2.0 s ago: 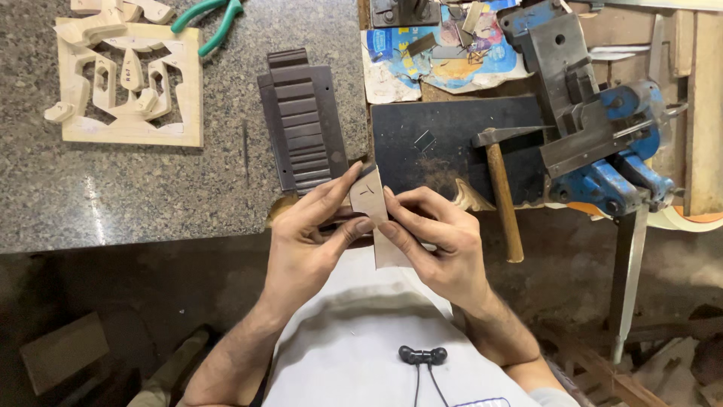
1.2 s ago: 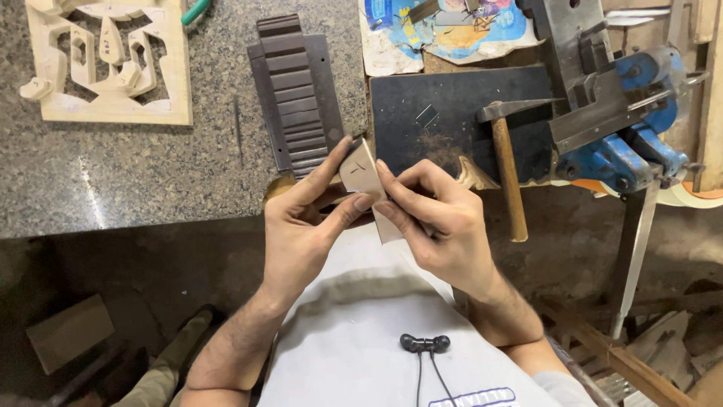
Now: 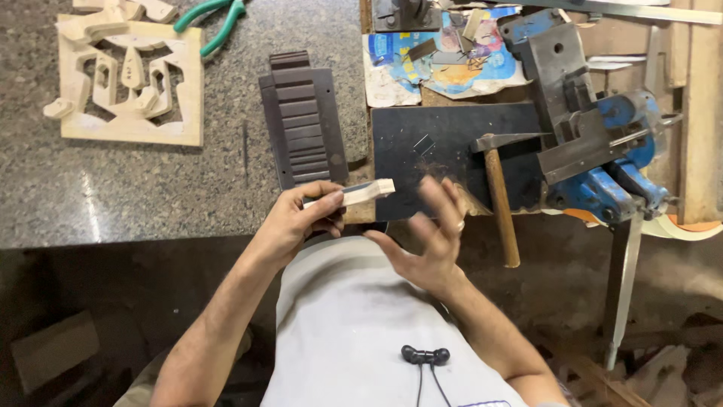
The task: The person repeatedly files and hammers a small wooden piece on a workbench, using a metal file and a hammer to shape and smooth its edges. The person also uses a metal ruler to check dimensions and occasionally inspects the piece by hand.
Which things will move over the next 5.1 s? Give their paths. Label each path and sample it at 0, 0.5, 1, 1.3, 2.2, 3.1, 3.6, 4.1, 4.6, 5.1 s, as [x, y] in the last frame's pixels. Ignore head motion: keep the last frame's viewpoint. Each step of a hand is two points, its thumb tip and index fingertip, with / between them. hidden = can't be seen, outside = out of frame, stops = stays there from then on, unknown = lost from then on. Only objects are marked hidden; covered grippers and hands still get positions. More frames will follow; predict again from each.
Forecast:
small L-shaped wooden piece: [355, 194] [356, 234] [356, 257] [309, 239] [290, 185] [277, 197] [267, 196] [262, 190] stops
bent dark steel strip: [341, 190] [353, 230] [355, 257] [305, 245] [276, 164] [272, 158] [265, 159] [260, 157] [252, 164] [227, 158]
small dark metal offcut: [424, 145] [424, 145] [424, 145] [401, 148] [336, 155] [301, 129] [305, 141] [291, 144] hidden hidden
left hand: [334, 196]/[345, 196] [344, 239]/[352, 245] [359, 268]/[354, 278] [316, 247]/[319, 259] [271, 175]/[273, 183] [275, 169]/[274, 165] [263, 169]/[263, 166] [260, 167]/[260, 168] [254, 178]/[251, 174] [208, 153]/[209, 154]
right hand: [368, 231]/[412, 209] [380, 243]/[376, 223] [382, 265]/[373, 248] [426, 160]/[417, 134] [349, 175]/[350, 156] [308, 147]/[307, 130] [313, 156]/[311, 140] [299, 165]/[296, 146] [347, 163]/[362, 133] [272, 174]/[263, 153]

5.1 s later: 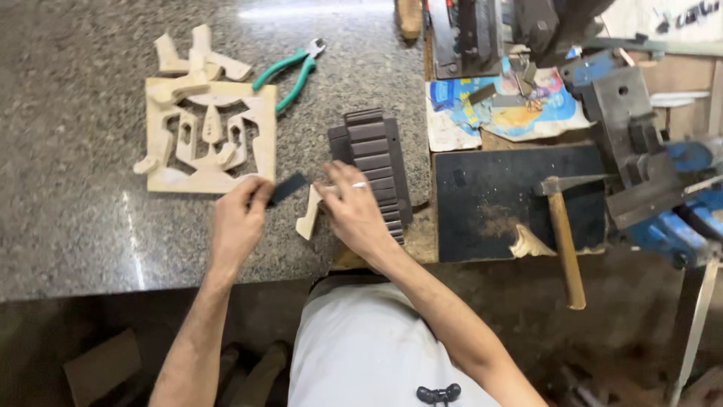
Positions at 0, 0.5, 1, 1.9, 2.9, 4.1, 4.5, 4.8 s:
small L-shaped wooden piece: [311, 209] [293, 200] stops
bent dark steel strip: [285, 189] [381, 217] [408, 166] outside outside outside outside [432, 77]
long steel lever of bench shear: hidden hidden hidden outside [615, 94] [613, 201] outside outside
left hand: [269, 186]/[268, 186] [374, 229]/[375, 209] [408, 177]/[408, 155] outside outside outside outside [442, 88]/[441, 53]
right hand: [330, 204]/[323, 185] [397, 213]/[388, 204] [431, 167]/[432, 140] outside outside outside outside outside

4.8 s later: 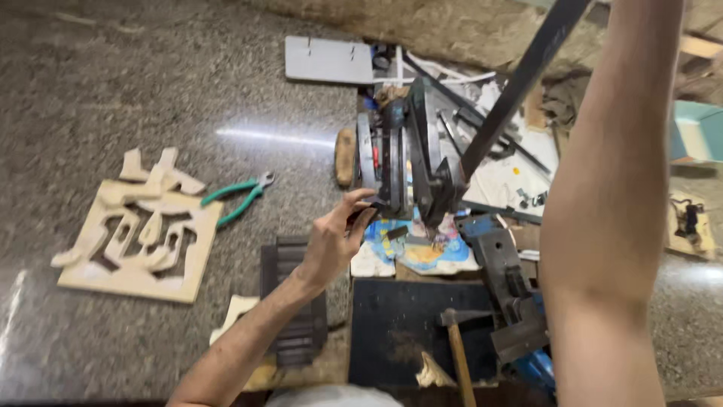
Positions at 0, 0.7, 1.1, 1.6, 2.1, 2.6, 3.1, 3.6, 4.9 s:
small L-shaped wooden piece: [234, 313] [234, 313] [234, 313] [220, 293] [232, 345] [261, 339] [278, 335] [291, 323] [391, 280]
bent dark steel strip: [364, 207] [360, 329] [221, 389] [129, 390] [188, 349] [220, 345] [249, 347] [268, 334] [294, 392]
long steel lever of bench shear: [522, 85] [455, 124] [455, 124] [455, 124] [455, 124] hidden hidden hidden hidden
left hand: [372, 215]/[370, 191] [346, 335]/[335, 329] [233, 390]/[209, 365] [141, 398]/[113, 368] [206, 372]/[187, 328] [240, 376]/[214, 317] [275, 370]/[244, 312] [294, 358]/[261, 301] [302, 382]/[299, 372]
right hand: [558, 24]/outside [376, 308]/[373, 303] [276, 397]/[258, 395] [229, 313]/[224, 296] [230, 383]/[212, 340] [261, 380]/[249, 339] [282, 379]/[272, 334] [308, 367]/[297, 323] [312, 370]/[309, 351]

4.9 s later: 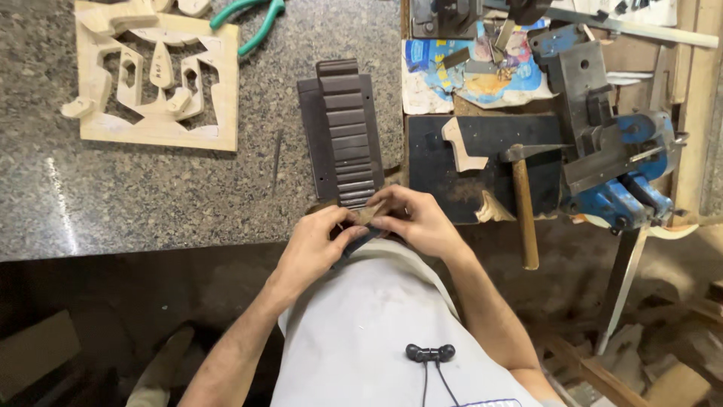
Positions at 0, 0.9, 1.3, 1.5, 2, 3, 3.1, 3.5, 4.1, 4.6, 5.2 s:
bent dark steel strip: [355, 240] [341, 213] [343, 212] [346, 209] [345, 213] [385, 224] [405, 223] [506, 239] [457, 251] [418, 223] [424, 271]
wooden-handled hammer: [523, 197] [495, 191] [408, 203] [404, 203] [388, 202] [502, 171] [519, 186] stops
long flat metal file: [657, 96] [657, 96] [657, 96] [657, 96] [657, 96] [657, 96] [657, 96] [657, 96] [657, 96] [657, 96] outside
left hand: [363, 232]/[357, 222] [343, 202]/[339, 199] [344, 200]/[341, 196] [346, 200]/[343, 195] [346, 200]/[342, 196] [375, 208]/[374, 204] [395, 207]/[393, 201] [442, 232]/[434, 237] [474, 230]/[469, 231] [438, 213]/[438, 225] [442, 250]/[443, 254]
right hand: [373, 221]/[368, 203] [486, 198]/[493, 165] [416, 228]/[406, 197] [409, 224]/[401, 205] [399, 229]/[384, 203] [491, 188]/[496, 159] [455, 230]/[464, 203] [535, 222]/[542, 214] [483, 240]/[471, 236] [691, 167]/[687, 162] [677, 218]/[678, 200]

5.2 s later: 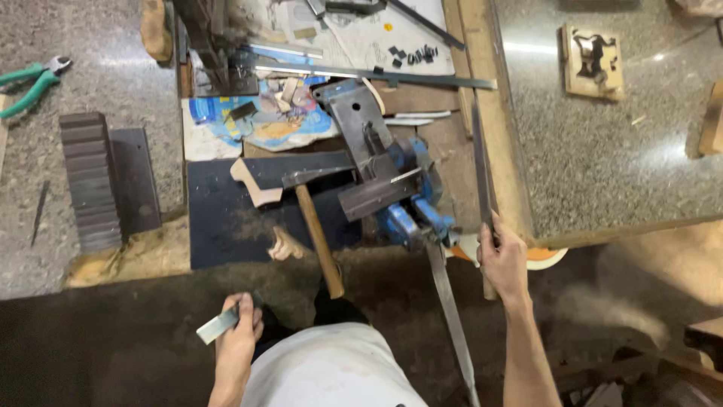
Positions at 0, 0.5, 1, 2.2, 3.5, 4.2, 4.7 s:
bent dark steel strip: [225, 320] [225, 349] [273, 288] [280, 272] [283, 276] [292, 296] [339, 343]
long flat metal file: [483, 187] [335, 315] [321, 292] [284, 237] [301, 270] [341, 263] [304, 277]
left hand: [247, 295]/[253, 299] [245, 328]/[254, 328] [283, 273]/[288, 274] [279, 256]/[286, 258] [281, 259]/[285, 262] [305, 285]/[309, 291] [352, 357]/[355, 350]
right hand: [482, 227]/[483, 210] [373, 355]/[368, 335] [351, 332]/[342, 303] [330, 278]/[320, 258] [338, 296]/[323, 276] [375, 299]/[369, 273] [324, 336]/[317, 277]

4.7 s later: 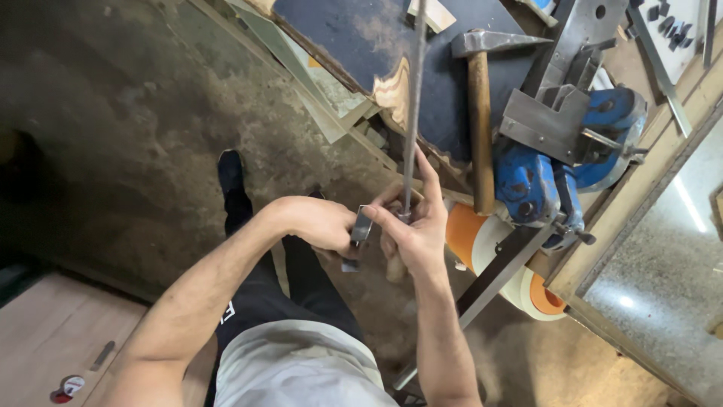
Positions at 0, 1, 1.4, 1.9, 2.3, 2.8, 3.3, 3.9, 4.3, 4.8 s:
bent dark steel strip: [360, 231] [375, 108] [375, 103] [370, 98] [372, 99] [373, 102] [375, 94] [380, 141] [374, 206] [261, 128]
long flat metal file: [411, 130] [412, 164] [400, 161] [389, 75] [395, 121] [395, 110] [399, 56] [468, 234] [635, 199] [574, 240]
left hand: [351, 256]/[355, 251] [376, 103]/[369, 103] [377, 98]/[372, 102] [371, 92]/[367, 95] [374, 87]/[366, 96] [372, 100]/[372, 108] [376, 88]/[362, 95] [378, 138]/[374, 142] [394, 216]/[387, 176] [291, 136]/[300, 90]
right hand: [369, 210]/[418, 145] [400, 229]/[415, 201] [398, 218]/[408, 194] [387, 149]/[403, 117] [390, 185]/[404, 155] [388, 191]/[401, 164] [390, 133]/[405, 94] [466, 280]/[467, 248] [598, 236]/[624, 222] [616, 246]/[623, 243]

